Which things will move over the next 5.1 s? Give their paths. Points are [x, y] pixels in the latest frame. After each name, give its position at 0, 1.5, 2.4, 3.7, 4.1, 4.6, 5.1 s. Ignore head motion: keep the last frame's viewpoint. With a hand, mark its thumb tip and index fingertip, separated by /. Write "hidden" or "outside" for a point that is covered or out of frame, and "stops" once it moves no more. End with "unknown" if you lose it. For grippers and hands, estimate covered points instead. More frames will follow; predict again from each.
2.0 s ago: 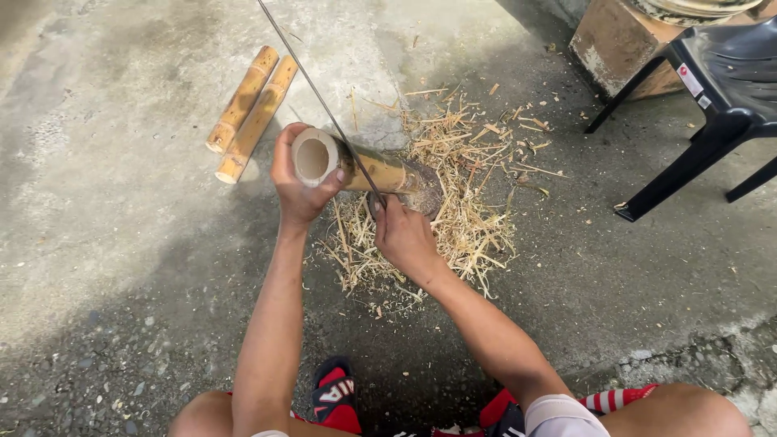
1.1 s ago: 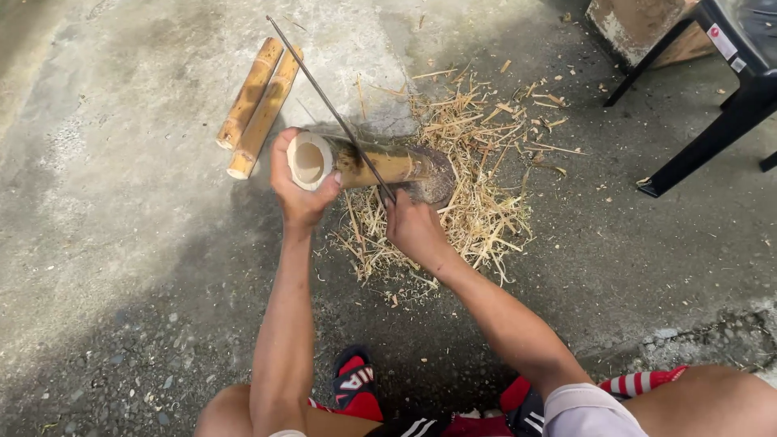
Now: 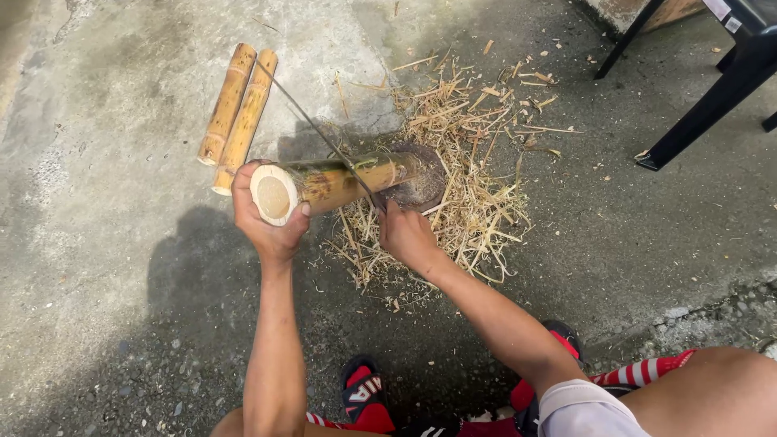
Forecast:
long machete: [327, 142] [337, 148] [322, 149] [349, 151] [361, 156] [337, 154] [350, 156]
left hand: [306, 206]/[260, 166] [295, 200]/[251, 165] [292, 205]/[250, 173] [289, 208]/[245, 174] stops
right hand: [382, 213]/[390, 211] [388, 216]/[396, 214] [379, 213]/[382, 205] [388, 214]/[396, 217] [400, 217]/[406, 214] [387, 220]/[393, 219] [398, 217]/[402, 215]

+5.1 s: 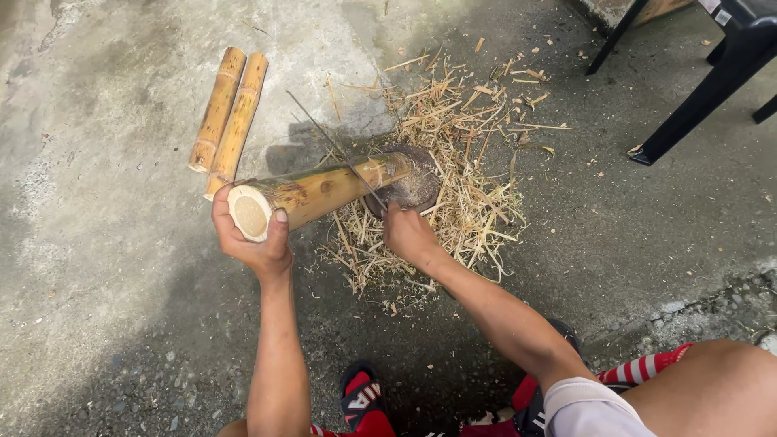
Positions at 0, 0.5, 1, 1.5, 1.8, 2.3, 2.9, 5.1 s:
thick hollow bamboo tube: [318, 193] [319, 192] [316, 196] [317, 197] [318, 193] [320, 192] [324, 196] [397, 67]
long machete: [341, 155] [361, 153] [335, 156] [341, 159] [337, 156] [373, 160] [407, 182] outside
left hand: [280, 211]/[232, 185] [283, 210]/[235, 183] [279, 213]/[230, 190] [278, 213]/[230, 191] [279, 214]/[233, 196] [285, 211]/[240, 192] [302, 206]/[249, 186] unknown
right hand: [393, 216]/[397, 214] [403, 218]/[406, 213] [386, 222]/[390, 220] [386, 219]/[392, 220] [382, 218]/[387, 218] [406, 216]/[412, 214] [428, 232]/[434, 213] [391, 90]/[405, 50]

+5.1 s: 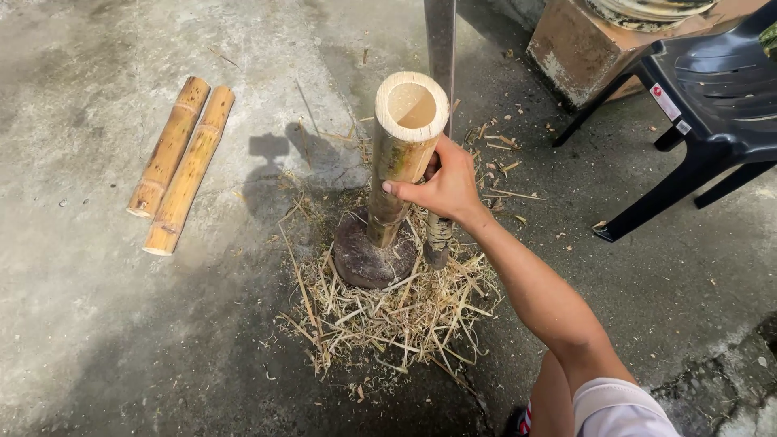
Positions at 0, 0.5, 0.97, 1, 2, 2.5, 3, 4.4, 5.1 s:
thick hollow bamboo tube: [401, 158] [418, 158] [400, 218] [396, 225] [376, 304] [354, 298] [333, 301] [318, 298] [311, 302]
long machete: [442, 79] [470, 71] [435, 131] [430, 133] [330, 249] [330, 237] [309, 237] [363, 235] [340, 240]
right hand: [392, 183]/[411, 140] [400, 186]/[422, 141] [381, 261]/[408, 208] [379, 270]/[405, 214] [399, 337]/[404, 327] [383, 329]/[386, 322] [374, 321]/[380, 318] [402, 300]/[405, 296] [381, 304]/[388, 306]

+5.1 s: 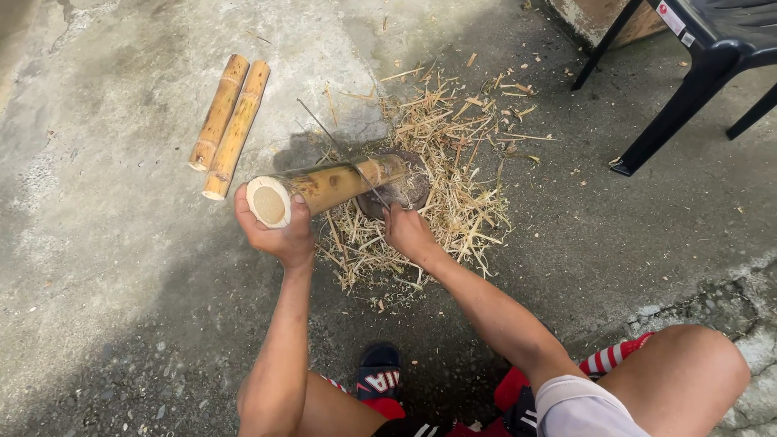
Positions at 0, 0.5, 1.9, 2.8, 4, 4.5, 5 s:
thick hollow bamboo tube: [322, 189] [324, 196] [324, 188] [349, 180] [346, 203] stops
long machete: [348, 160] [373, 170] [379, 173] [440, 218] [305, 169] [286, 161] [315, 163]
left hand: [297, 199]/[249, 186] [301, 199]/[254, 186] [299, 192]/[248, 183] [343, 193]/[297, 151] [337, 220]/[275, 200] stops
right hand: [384, 212]/[392, 216] [394, 212]/[402, 213] [403, 218]/[409, 220] [441, 244]/[436, 245] [380, 249]/[384, 251] [374, 241]/[380, 243] [380, 244]/[385, 246]

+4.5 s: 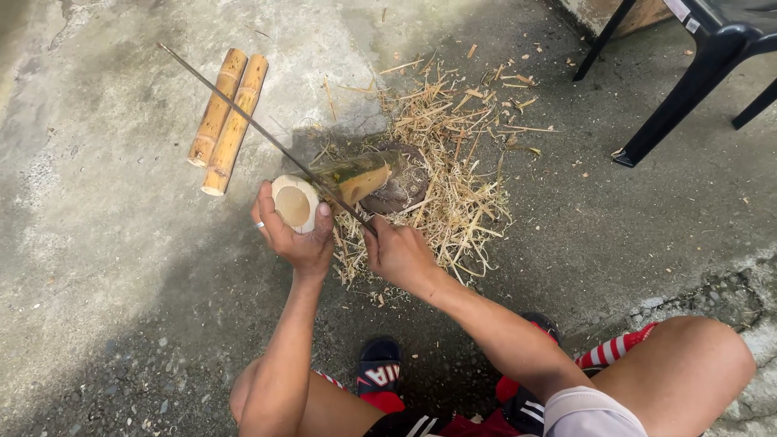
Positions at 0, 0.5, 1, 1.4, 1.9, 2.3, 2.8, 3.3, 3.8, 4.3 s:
thick hollow bamboo tube: [336, 186] [338, 189] [333, 186] [332, 193] [335, 191] [340, 185] [336, 184] [340, 173] [331, 174] [312, 177]
long machete: [279, 147] [309, 149] [295, 154] [301, 157] [313, 151] [295, 147] [323, 149] [342, 134] [352, 146] [380, 159]
left hand: [327, 204]/[264, 184] [325, 203]/[263, 186] [321, 206]/[260, 189] [316, 206]/[261, 189] [312, 209]/[258, 193] [321, 210]/[265, 188] [330, 196]/[270, 180] [323, 177]/[276, 147] [317, 172]/[265, 151] [293, 171]/[238, 153]
right hand: [369, 227]/[375, 229] [375, 230]/[380, 232] [371, 234]/[376, 235] [374, 236]/[377, 237] [370, 231]/[377, 234] [376, 229]/[382, 233] [382, 222]/[387, 224] [381, 217]/[383, 218] [392, 211]/[396, 216] [412, 225]/[412, 220]

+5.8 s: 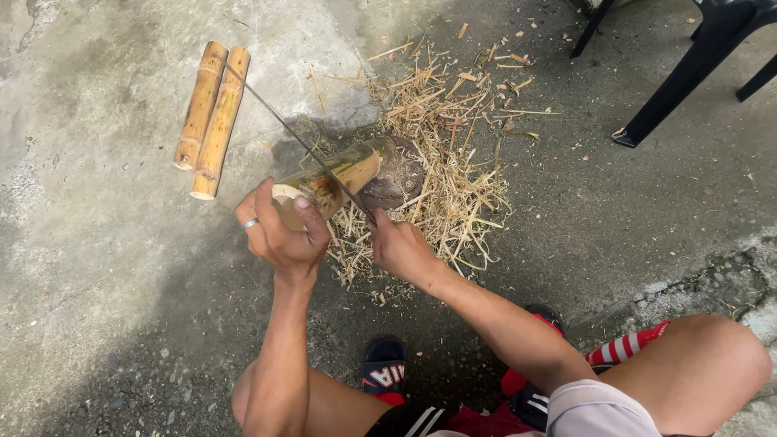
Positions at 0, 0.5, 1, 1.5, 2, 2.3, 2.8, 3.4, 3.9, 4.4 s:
thick hollow bamboo tube: [328, 187] [325, 184] [322, 182] [318, 186] [314, 184] [313, 185] [313, 184] [311, 183] [314, 189] [304, 188]
long machete: [310, 151] [312, 143] [288, 147] [318, 154] [358, 144] [281, 155] [302, 154] [361, 144] [361, 152] [382, 167]
left hand: [299, 195]/[269, 178] [300, 192]/[269, 175] [287, 190]/[254, 174] [283, 187]/[249, 171] [279, 188]/[245, 173] [278, 194]/[243, 175] [272, 192]/[238, 176] [271, 187]/[236, 174] [271, 186]/[238, 172] [266, 189]/[233, 175]
right hand: [376, 231]/[376, 224] [377, 222]/[380, 217] [376, 218]/[377, 211] [381, 216]/[383, 205] [392, 208]/[393, 199] [369, 221]/[369, 212] [375, 215]/[376, 205] [399, 206]/[401, 199] [402, 208]/[405, 202] [417, 217]/[418, 201]

